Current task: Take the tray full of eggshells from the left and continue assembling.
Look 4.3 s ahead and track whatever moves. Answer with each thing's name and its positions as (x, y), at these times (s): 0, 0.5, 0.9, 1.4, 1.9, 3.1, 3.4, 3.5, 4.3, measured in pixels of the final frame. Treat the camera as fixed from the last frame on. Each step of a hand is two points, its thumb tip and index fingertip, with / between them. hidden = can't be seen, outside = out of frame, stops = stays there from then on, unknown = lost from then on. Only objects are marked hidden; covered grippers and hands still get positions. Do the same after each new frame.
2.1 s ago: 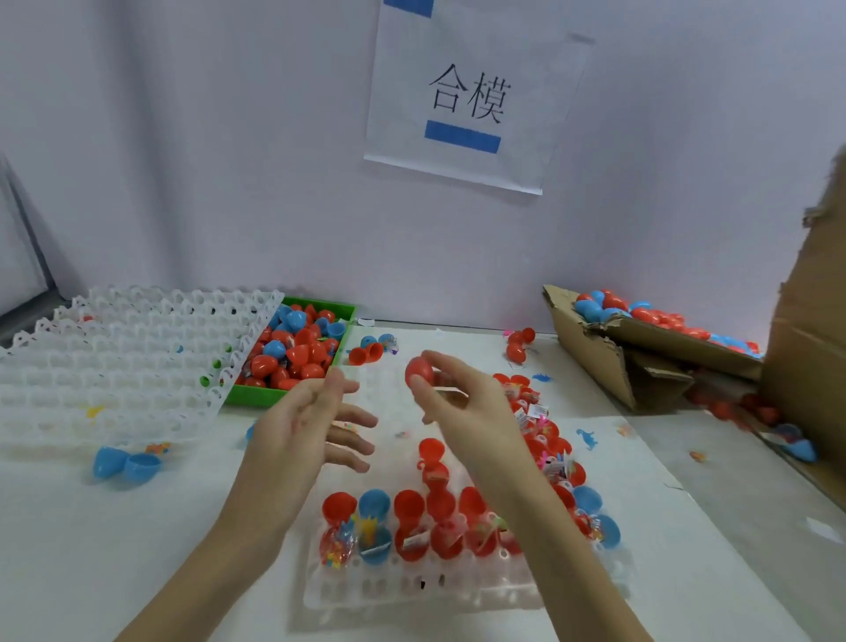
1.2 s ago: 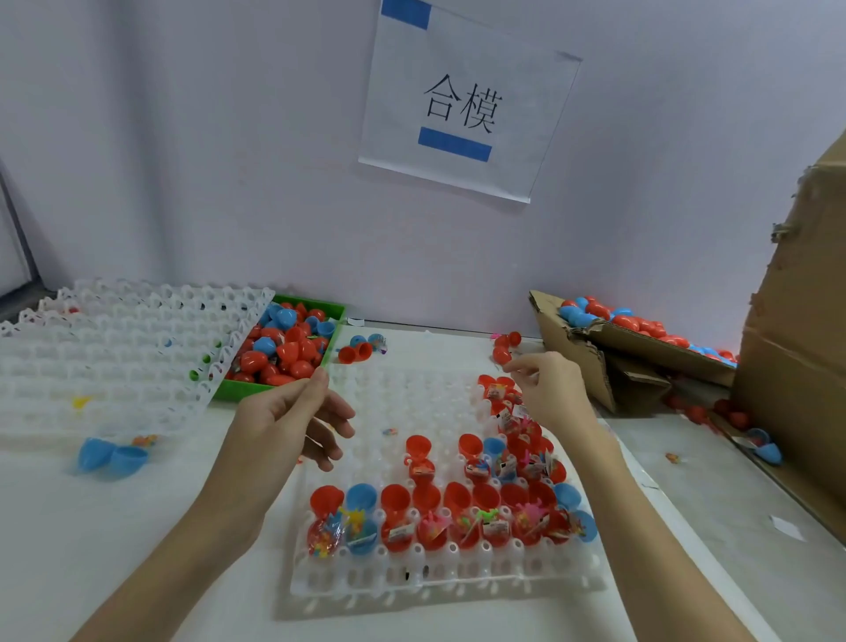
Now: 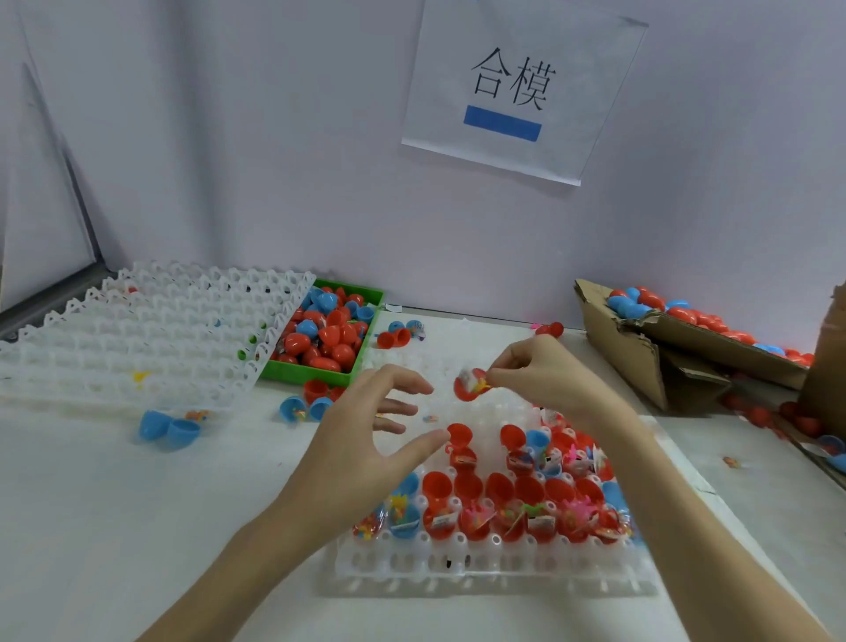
red plastic egg: (471, 384) (430, 391) (426, 392) (419, 384) (422, 390) (419, 390) (414, 382) (414, 381) (421, 394)
left hand: (450, 433)/(433, 392) (413, 400)/(408, 393) (415, 394)/(415, 377) (406, 382)/(405, 370) (406, 395)/(415, 377) (410, 395)/(408, 380) (413, 400)/(404, 367) (416, 400)/(404, 358) (418, 389)/(420, 385)
right hand: (483, 372)/(489, 382) (450, 376)/(447, 382) (435, 383)/(425, 369) (433, 378)/(427, 363) (428, 384)/(424, 369) (425, 385)/(420, 369) (433, 377)/(429, 356) (429, 379)/(424, 357) (396, 414)/(420, 357)

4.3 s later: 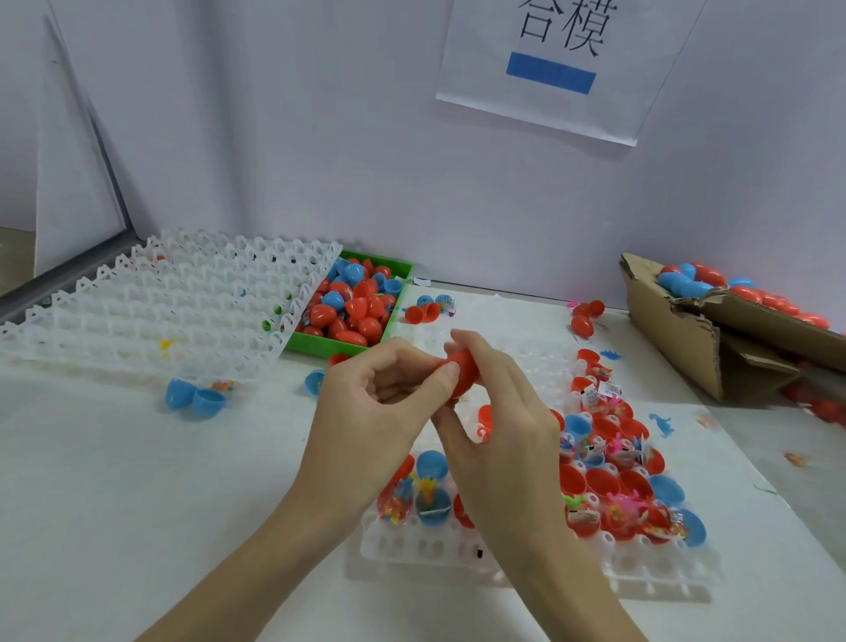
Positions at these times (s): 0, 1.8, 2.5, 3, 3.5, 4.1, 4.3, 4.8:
red plastic egg: (459, 372) (465, 362) (467, 355) (452, 376) (449, 360) (462, 366) (459, 362) (452, 365)
left hand: (453, 367)/(455, 362) (453, 351)/(455, 352) (455, 367)/(460, 372) (446, 343)/(469, 367) (437, 325)/(502, 364) (443, 340)/(497, 386) (444, 338)/(495, 378) (438, 337)/(495, 374)
right hand: (428, 393)/(455, 332) (446, 373)/(452, 325) unknown

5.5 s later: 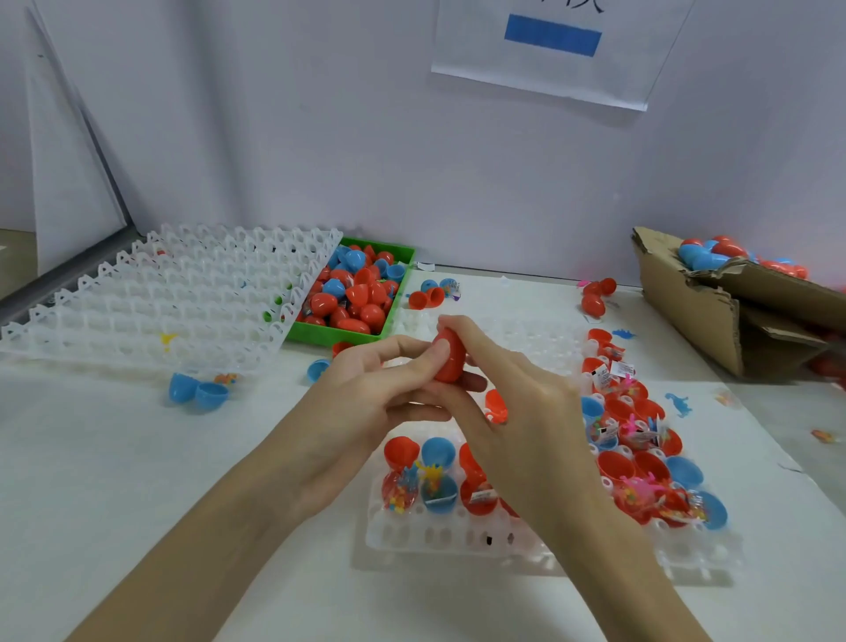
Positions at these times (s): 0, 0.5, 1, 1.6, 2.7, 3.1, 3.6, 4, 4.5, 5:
red plastic egg: (449, 356) (450, 353) (453, 350) (744, 225) hidden hidden hidden hidden hidden hidden
red plastic egg: (605, 344) (605, 344) (605, 344) (605, 344) (468, 376) (452, 361) (456, 350) (450, 355) (461, 340) (452, 335)
left hand: (441, 342)/(463, 361) (429, 323)/(462, 365) (439, 334)/(449, 355) (365, 296)/(413, 350) (473, 413)/(459, 374) (457, 385)/(443, 354) (439, 362)/(447, 342) (434, 360)/(440, 337) (446, 359)/(446, 317) (447, 357)/(444, 314)
right hand: (438, 380)/(446, 315) (438, 373)/(452, 320) (436, 376)/(447, 310) (674, 233)/(665, 230) (488, 352)/(482, 359) (473, 348)/(468, 338) (463, 345)/(459, 325) (453, 355)/(452, 333) (474, 337)/(468, 318) (442, 374)/(451, 306)

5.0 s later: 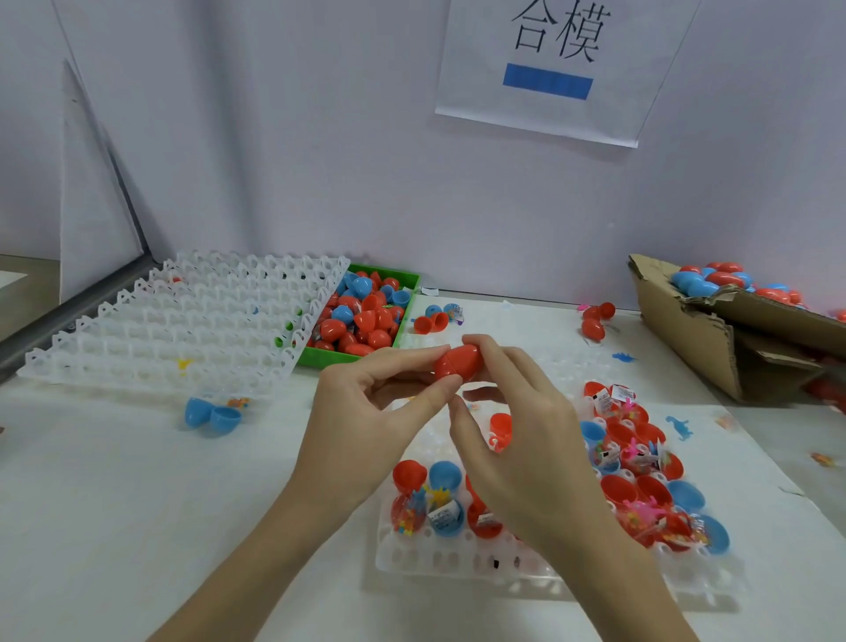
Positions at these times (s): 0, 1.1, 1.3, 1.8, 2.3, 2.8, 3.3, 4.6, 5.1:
red plastic egg: (459, 363) (463, 374) (468, 384) (471, 378) (460, 379) (465, 382) (751, 223) hidden hidden
red plastic egg: (598, 397) (598, 397) (598, 397) (598, 397) (598, 397) (598, 397) (598, 397) (480, 401) (467, 400)
left hand: (454, 383)/(451, 343) (445, 360)/(488, 385) (460, 355)/(488, 391) (456, 353)/(512, 383) (455, 353)/(482, 378) (443, 351)/(473, 384) (391, 328)/(433, 378) (481, 430)/(475, 401) (460, 407)/(468, 391)
right hand: (449, 399)/(457, 335) (440, 392)/(454, 341) (448, 398)/(458, 352) (458, 389)/(462, 342) (441, 397)/(460, 324) (446, 401)/(442, 346) (734, 222)/(684, 232) (499, 379)/(494, 385) (483, 385)/(479, 367)

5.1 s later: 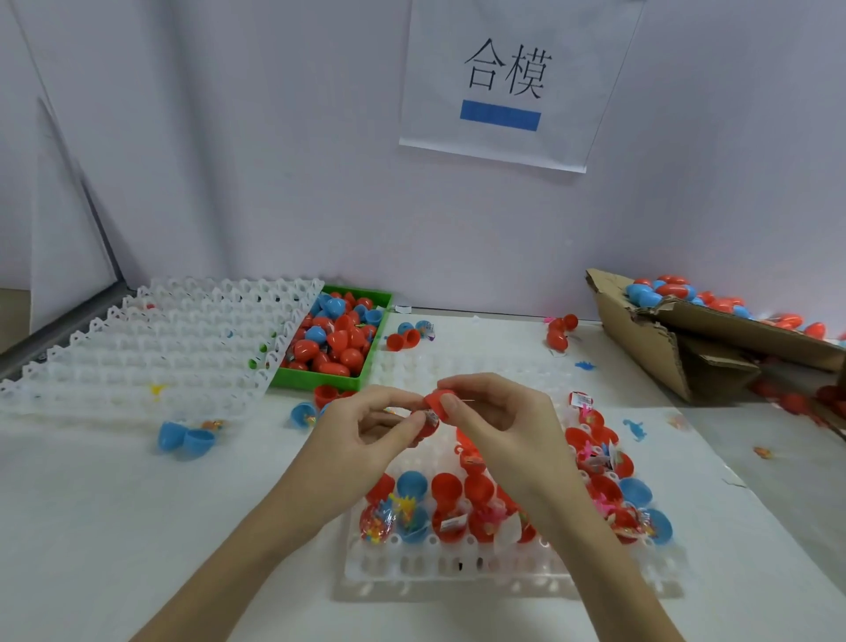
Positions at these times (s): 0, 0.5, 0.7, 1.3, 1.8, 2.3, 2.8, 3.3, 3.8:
red plastic egg: (432, 412) (420, 405) (421, 407) (422, 396) (427, 394) (425, 398) (432, 392) (429, 398) (433, 400)
left hand: (422, 418)/(430, 403) (417, 403)/(413, 386) (418, 403)/(412, 391) (417, 406)/(423, 375) (425, 412)/(423, 373) (426, 414)/(418, 376) (418, 404)/(430, 364) (435, 418)/(434, 368) (433, 414)/(438, 360)
right hand: (443, 396)/(439, 380) (431, 394)/(429, 381) (425, 399)/(426, 384) (444, 388)/(436, 381) (449, 384)/(441, 380) (441, 388)/(439, 394) (450, 385)/(424, 385) (438, 385)/(383, 394) (448, 386)/(396, 398)

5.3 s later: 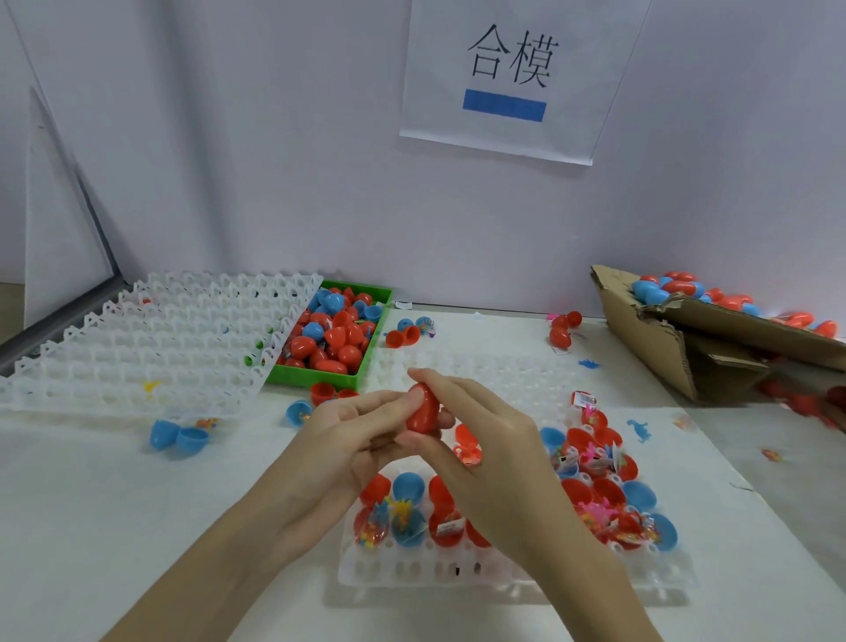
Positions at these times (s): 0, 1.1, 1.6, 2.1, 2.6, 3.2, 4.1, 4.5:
red plastic egg: (468, 445) (470, 448) (457, 419) (427, 387) (417, 383) (412, 383) stops
left hand: (415, 388)/(442, 400) (369, 360)/(398, 393) (446, 454)/(436, 400) (424, 413)/(421, 372) (408, 389)/(420, 351) (408, 394)/(404, 365) (414, 397)/(412, 364) (412, 403)/(410, 370)
right hand: (406, 434)/(406, 368) (470, 414)/(463, 413) (457, 387)/(456, 394) (446, 371)/(448, 360) (437, 368)/(438, 353) (417, 380)/(421, 362) (434, 369)/(432, 357) (442, 369)/(439, 360)

